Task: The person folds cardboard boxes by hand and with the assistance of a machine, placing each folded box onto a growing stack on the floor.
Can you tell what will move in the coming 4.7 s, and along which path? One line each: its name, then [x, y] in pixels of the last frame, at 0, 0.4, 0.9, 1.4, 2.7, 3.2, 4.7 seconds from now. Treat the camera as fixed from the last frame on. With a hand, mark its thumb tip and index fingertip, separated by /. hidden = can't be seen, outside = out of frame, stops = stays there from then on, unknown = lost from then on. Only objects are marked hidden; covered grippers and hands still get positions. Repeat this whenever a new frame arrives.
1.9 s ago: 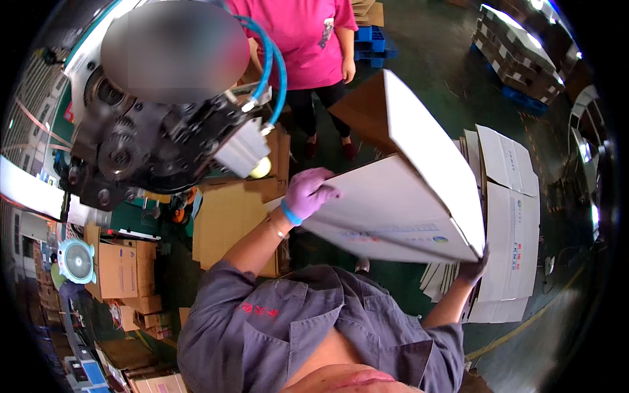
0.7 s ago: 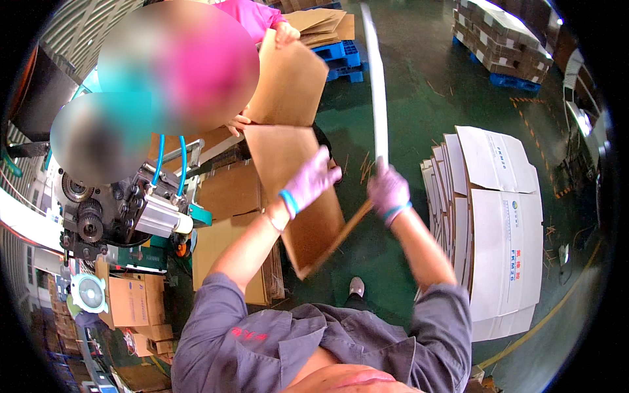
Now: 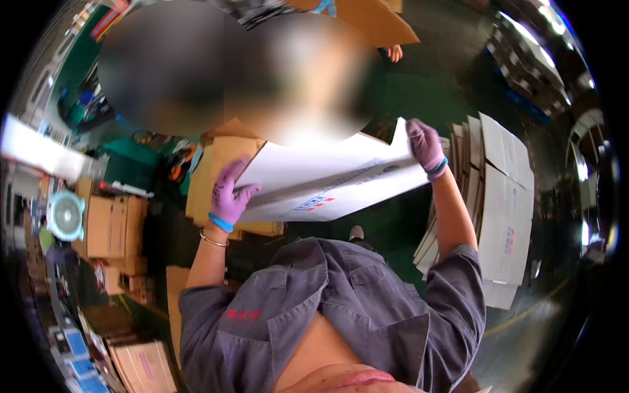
white printed cardboard box: [329, 177] [191, 195] [289, 88] [325, 28] [262, 111] [301, 92] [513, 145]
left hand: [253, 183]/[242, 164] [265, 191]/[273, 175] [255, 110]/[244, 89] [222, 123]/[217, 106] [233, 110]/[231, 88] [244, 149]/[230, 134] [474, 175]/[479, 172]
right hand: [408, 128]/[400, 131] [288, 181]/[297, 169] [391, 106]/[388, 102] [384, 51]/[374, 47] [376, 72]/[383, 59] [443, 114]/[448, 101] [509, 223]/[513, 230]

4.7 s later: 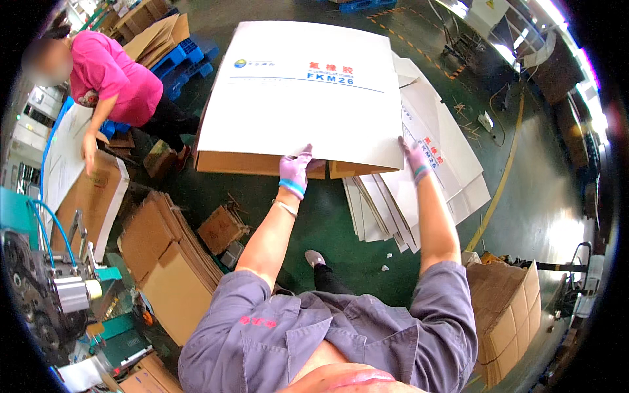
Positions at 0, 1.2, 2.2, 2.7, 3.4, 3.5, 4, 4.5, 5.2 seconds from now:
white printed cardboard box: [303, 98] [378, 115] [363, 133] [355, 143] stops
white printed cardboard box: [172, 290] [172, 290] [175, 345] [157, 373] [148, 379] [141, 371] [93, 311] [125, 281] [133, 308]
left hand: [308, 154]/[310, 145] [315, 232]/[311, 227] [236, 314]/[240, 319] [199, 347]/[196, 341] [171, 336]/[167, 329] [161, 335]/[148, 335] [130, 317]/[110, 314] [114, 323]/[100, 318] [114, 304]/[103, 295]
right hand: [398, 140]/[410, 137] [387, 191]/[396, 177] [301, 266]/[296, 258] [199, 308]/[192, 304] [208, 305]/[195, 302] [207, 296]/[195, 294] [159, 234]/[161, 239] [106, 190]/[108, 179] [113, 196]/[116, 181]

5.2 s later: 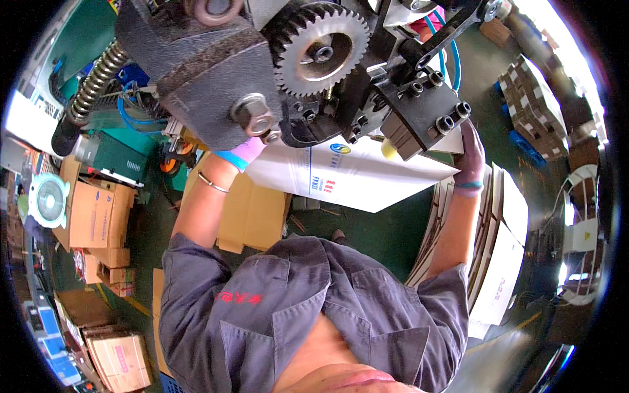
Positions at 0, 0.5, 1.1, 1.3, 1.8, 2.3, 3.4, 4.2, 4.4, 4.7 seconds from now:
white printed cardboard box: [359, 177] [355, 172] [366, 171] [391, 166] [477, 206] [555, 217] [487, 213] [327, 261] [367, 210] [416, 168]
left hand: [270, 126]/[270, 105] [269, 130]/[270, 109] [282, 186]/[267, 160] [264, 156]/[253, 140] [420, 192]/[415, 179] [457, 250]/[460, 238] [396, 209]/[393, 204] [300, 230]/[322, 211] [303, 183]/[313, 150] [299, 147]/[288, 120]
right hand: [469, 127]/[462, 116] [451, 155]/[450, 138] [509, 180]/[501, 169] [481, 157]/[479, 142] [478, 268]/[473, 257] [473, 250]/[468, 244] [509, 207]/[519, 198] [396, 207]/[403, 183] [441, 212]/[446, 189] [477, 169]/[454, 172]

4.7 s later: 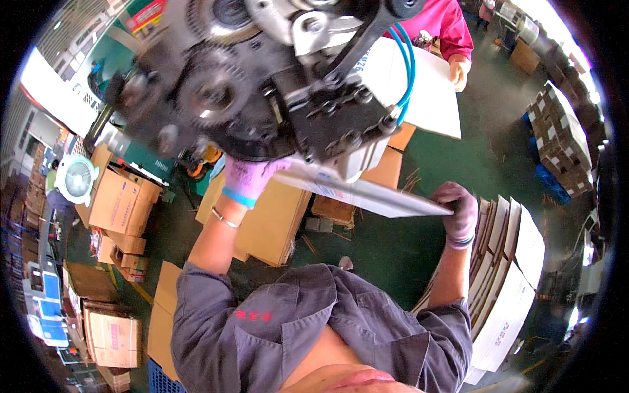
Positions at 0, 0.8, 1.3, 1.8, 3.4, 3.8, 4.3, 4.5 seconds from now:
white printed cardboard box: [369, 189] [364, 182] [319, 189] [309, 189] [559, 297] [544, 301] [538, 297] [515, 291]
left hand: [285, 165]/[276, 139] [271, 157]/[268, 135] [268, 147]/[267, 129] [268, 145]/[265, 133] [498, 332]/[499, 328] [493, 357]/[495, 355] [457, 351]/[461, 346] [417, 325]/[420, 316]
right hand: [465, 198]/[442, 201] [458, 171]/[458, 155] [455, 166]/[453, 147] [436, 169]/[452, 153] [513, 316]/[534, 322] [509, 354]/[520, 360] [492, 339]/[507, 335] [470, 322]/[483, 318]

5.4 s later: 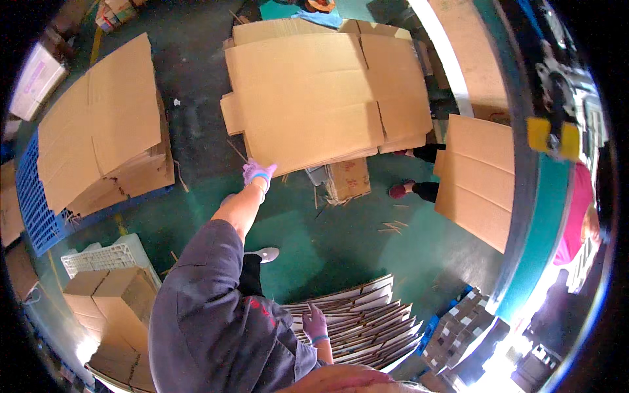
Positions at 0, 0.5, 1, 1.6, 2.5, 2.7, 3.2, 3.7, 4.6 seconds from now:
white printed cardboard box: [303, 98] [306, 99] [380, 272] [428, 292] [457, 326] [451, 318] [454, 301] [448, 282] [456, 318]
left hand: [271, 167]/[251, 159] [297, 210]/[291, 205] [351, 252]/[371, 221] [411, 244]/[461, 239] [523, 209]/[539, 187] [507, 207]/[524, 189] [503, 190]/[514, 179] [495, 164]/[506, 155] [446, 215]/[440, 214]
right hand: [303, 313]/[309, 302] [315, 247]/[336, 228] [359, 323]/[374, 305] [405, 333]/[414, 321] [491, 343]/[495, 325] [485, 347]/[489, 331] [472, 353]/[483, 344] [471, 346]/[483, 337] [428, 372]/[430, 363]

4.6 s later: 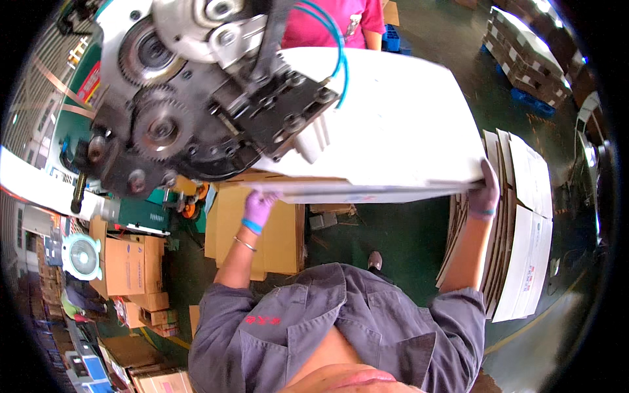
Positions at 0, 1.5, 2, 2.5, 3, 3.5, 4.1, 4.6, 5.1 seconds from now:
white printed cardboard box: [378, 157] [406, 110] [386, 207] [303, 236] [328, 188] [358, 126] [352, 180] [323, 183] [315, 186]
left hand: [273, 190]/[277, 190] [421, 100]/[410, 93] [291, 238]/[292, 228] [297, 258]/[305, 237] [268, 187]/[259, 163] [240, 179]/[228, 159] [244, 168]/[238, 148] [245, 159]/[240, 141] [249, 163]/[247, 146]
right hand: [485, 164]/[479, 157] [404, 189]/[411, 169] [488, 168]/[480, 149] [331, 241]/[337, 229] [411, 173]/[411, 162] [384, 85]/[378, 70] [437, 119]/[426, 108] [420, 115]/[415, 99] [408, 134]/[401, 117]

